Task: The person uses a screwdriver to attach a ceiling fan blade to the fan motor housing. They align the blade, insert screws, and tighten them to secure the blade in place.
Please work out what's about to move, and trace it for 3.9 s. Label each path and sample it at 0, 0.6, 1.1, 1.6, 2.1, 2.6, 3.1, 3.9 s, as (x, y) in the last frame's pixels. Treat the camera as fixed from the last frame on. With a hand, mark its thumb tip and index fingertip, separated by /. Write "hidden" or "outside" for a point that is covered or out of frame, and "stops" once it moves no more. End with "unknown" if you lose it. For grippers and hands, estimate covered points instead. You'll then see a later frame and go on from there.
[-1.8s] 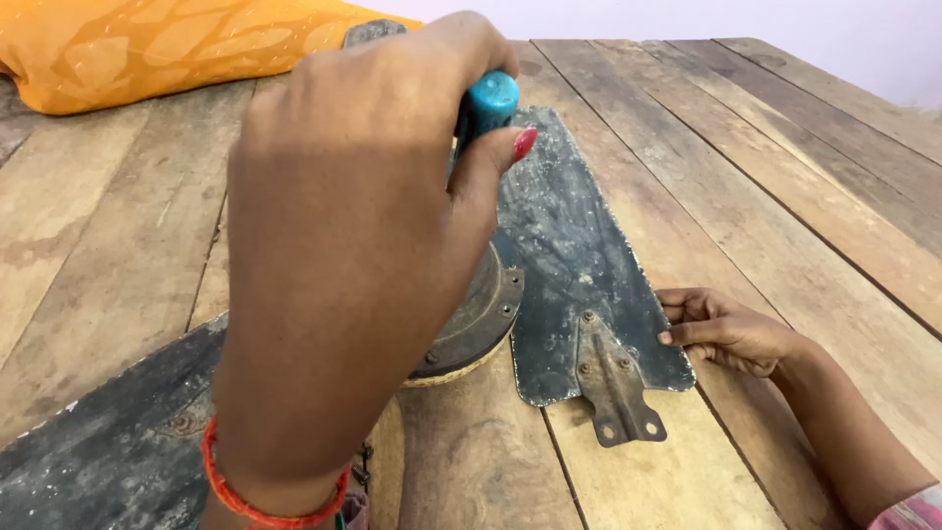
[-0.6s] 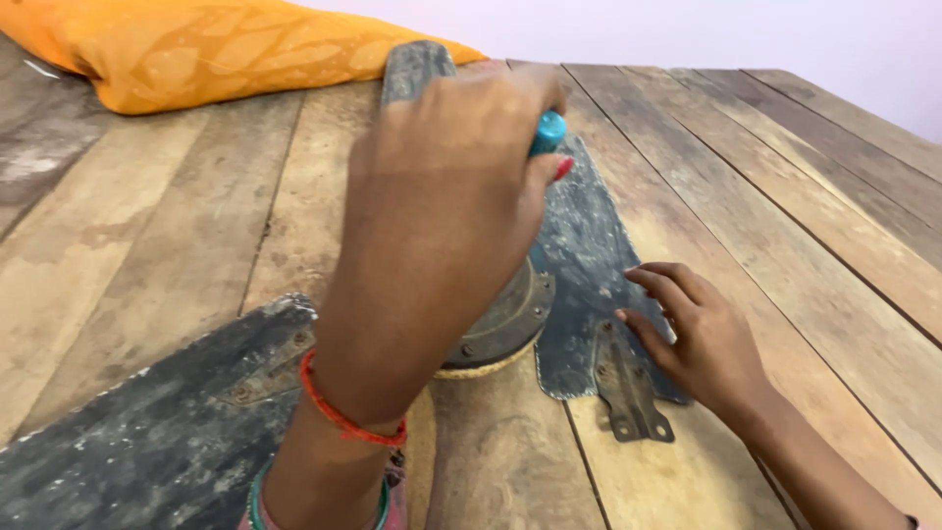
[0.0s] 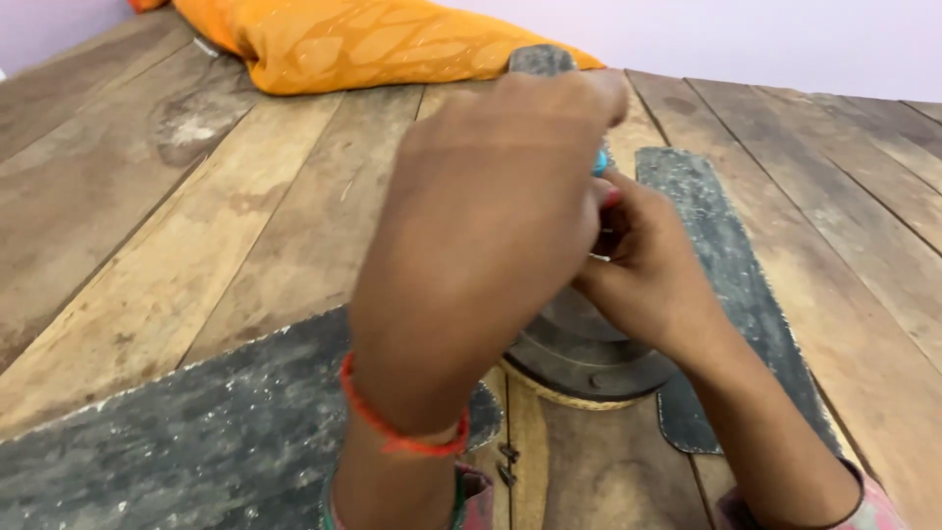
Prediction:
blue-handled screwdriver: (601, 159) hidden hidden (541, 212) (540, 208) (596, 120) (589, 130) (577, 149)
left hand: (575, 163)/(595, 114) (587, 136)/(586, 103) (593, 117)/(606, 85) (594, 110)/(583, 85) (597, 145)/(592, 122) (586, 122)/(593, 95) (600, 156)/(606, 145) (581, 157)/(556, 123)
right hand: (546, 248)/(543, 203) (552, 241)/(556, 202) (544, 235)/(532, 179) (540, 237)/(543, 191) (519, 241)/(544, 179) (553, 234)/(575, 122) (556, 222)/(539, 133) (543, 192)/(552, 131)

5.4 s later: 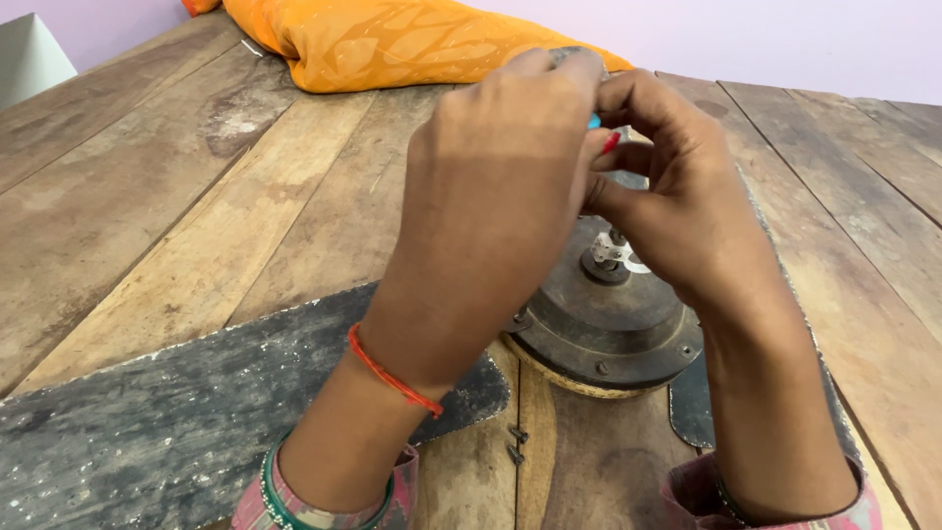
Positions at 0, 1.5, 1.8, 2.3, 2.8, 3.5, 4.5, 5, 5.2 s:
blue-handled screwdriver: (593, 124) (517, 287) (571, 127) (584, 117) (523, 297) hidden hidden hidden hidden
left hand: (600, 132)/(568, 104) (579, 134)/(553, 92) (605, 138)/(565, 75) (604, 122)/(556, 82) (600, 112)/(549, 59) (592, 104)/(557, 124) (597, 115)/(558, 94) (604, 111)/(568, 85) (607, 113)/(570, 72)
right hand: (559, 189)/(573, 125) (547, 189)/(550, 137) (564, 142)/(564, 116) (576, 154)/(566, 112) (554, 156)/(580, 74) (552, 199)/(569, 120) (545, 152)/(586, 80) (541, 164)/(595, 65) (542, 171)/(592, 75)

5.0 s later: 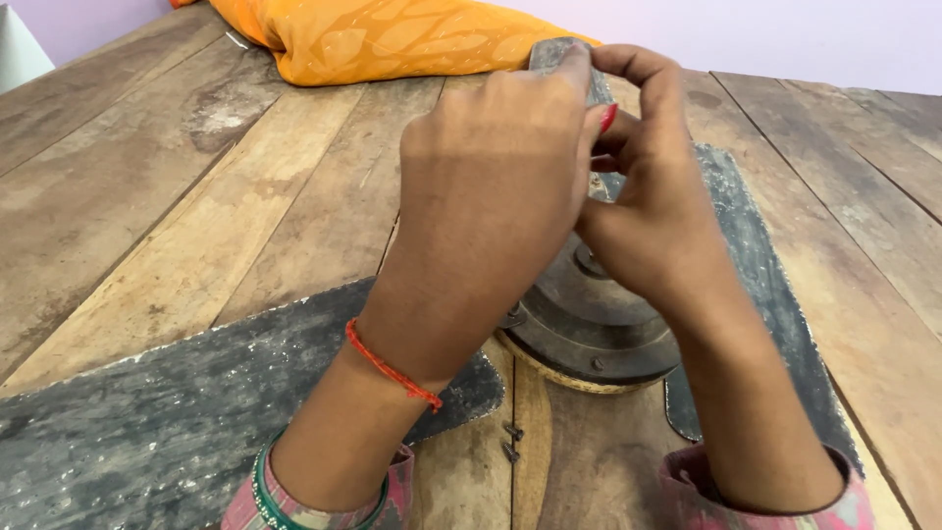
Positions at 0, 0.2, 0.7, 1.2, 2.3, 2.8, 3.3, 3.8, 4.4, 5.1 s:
blue-handled screwdriver: hidden hidden hidden (585, 107) (592, 99) (586, 100) (583, 107) (547, 66) (549, 55) (554, 53)
left hand: (600, 105)/(563, 79) (603, 107)/(565, 65) (609, 109)/(566, 61) (611, 114)/(564, 51) (604, 110)/(557, 100) (602, 111)/(554, 95) (610, 113)/(555, 87) (563, 75)/(521, 40) (569, 54)/(520, 37) (581, 52)/(517, 38)
right hand: (536, 159)/(589, 58) (538, 166)/(587, 68) (547, 137)/(593, 68) (554, 169)/(588, 64) (547, 157)/(607, 49) (570, 175)/(623, 71) (551, 175)/(585, 74) (530, 221)/(540, 166) (523, 297)/(516, 284) (522, 301)/(518, 296)

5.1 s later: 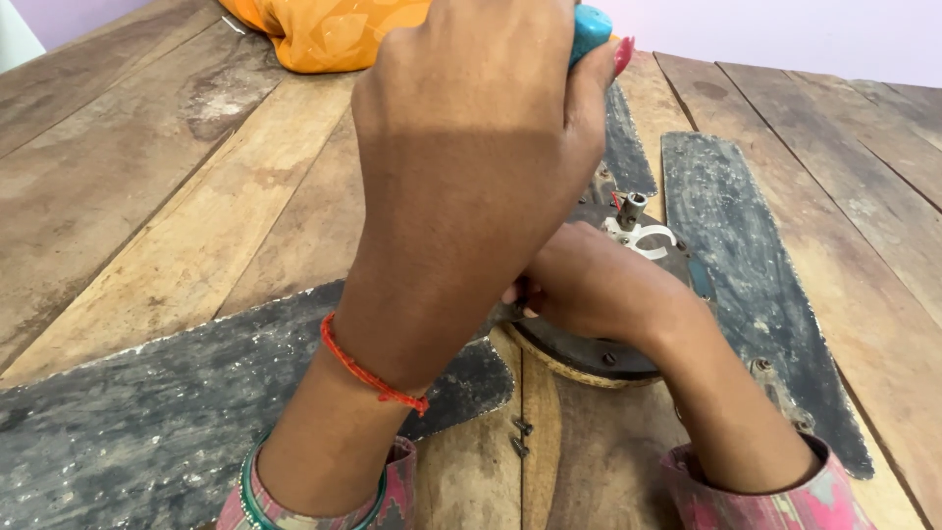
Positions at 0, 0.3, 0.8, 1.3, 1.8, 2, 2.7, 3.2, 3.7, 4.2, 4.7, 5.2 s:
blue-handled screwdriver: (587, 32) (588, 31) (592, 22) (597, 22) (604, 23) (604, 24) (609, 27) (610, 31) (616, 32) stops
small dark screw: (521, 302) (514, 300) (521, 303) (522, 301) hidden hidden hidden hidden hidden hidden (515, 411) (515, 411)
left hand: (615, 31)/(549, 15) (620, 30)/(552, 13) (613, 29)/(544, 28) (617, 29)/(551, 32) (619, 35)/(552, 20) (622, 25)/(557, 23) (634, 35)/(569, 12) (629, 40)/(559, 22) (635, 46)/(572, 25) (630, 47)/(583, 22) (631, 34)/(587, 16) (611, 53)/(567, 30)
right hand: (532, 297)/(528, 291) (517, 299)/(506, 281) (521, 309)/(499, 279) (537, 299)/(529, 278) (532, 300)/(530, 285) (526, 299)/(505, 283) (525, 292)/(510, 280) (525, 295)/(513, 285) (512, 280)/(497, 268) (504, 339)/(476, 308) (522, 300)/(510, 288) (524, 237)/(526, 207)

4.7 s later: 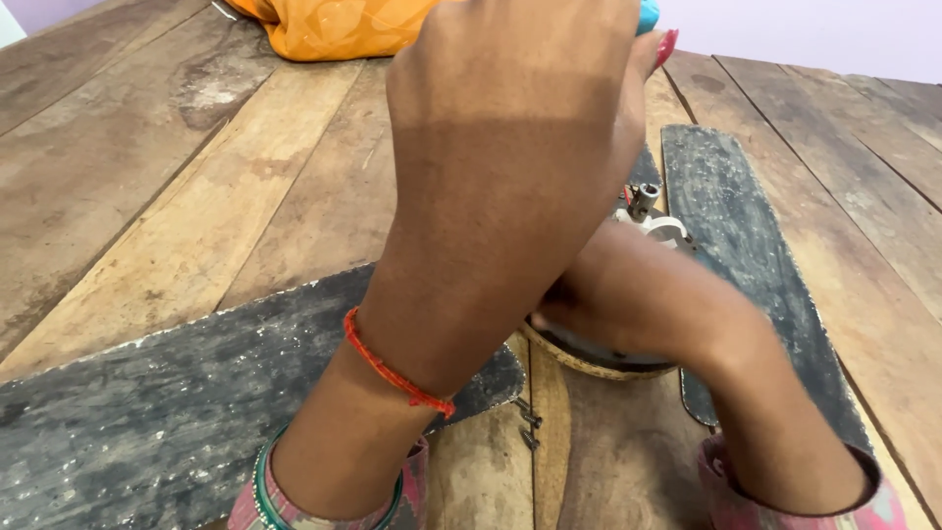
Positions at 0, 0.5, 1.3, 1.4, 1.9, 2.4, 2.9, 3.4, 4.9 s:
blue-handled screwdriver: (646, 16) (643, 20) (597, 63) (596, 62) (574, 81) (564, 156) (556, 163) (569, 165) (574, 146)
left hand: (659, 25)/(617, 6) (634, 45)/(592, 21) (622, 80)/(589, 55) (617, 77)/(585, 56) (630, 85)/(567, 10) (623, 86)/(561, 46) (615, 64)/(599, 30) (627, 72)/(648, 8) (643, 92)/(609, 45)
right hand: (530, 296)/(518, 284) (532, 233)/(533, 202) (541, 197)/(542, 169) (540, 197)/(542, 169) (538, 205)/(533, 165) (542, 200)/(569, 117) (543, 184)/(576, 106) (553, 164)/(592, 80) (551, 164)/(592, 76)

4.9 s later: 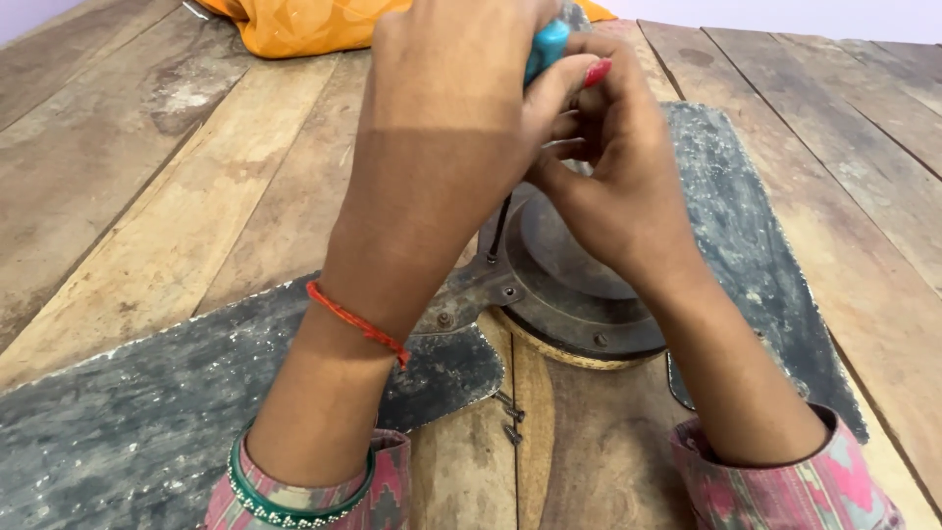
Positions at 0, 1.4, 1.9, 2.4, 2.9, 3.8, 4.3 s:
left hand: (590, 64)/(548, 14) (545, 22)/(515, 4) (559, 37)/(535, 10) (550, 31)/(531, 33) (561, 33)/(542, 16) (574, 39)/(536, 17) (562, 32)/(537, 17)
right hand: (510, 146)/(541, 50) (501, 146)/(550, 55) (506, 151)/(545, 63) (518, 139)/(542, 51) (523, 139)/(545, 49) (517, 143)/(559, 53) (508, 150)/(568, 19)

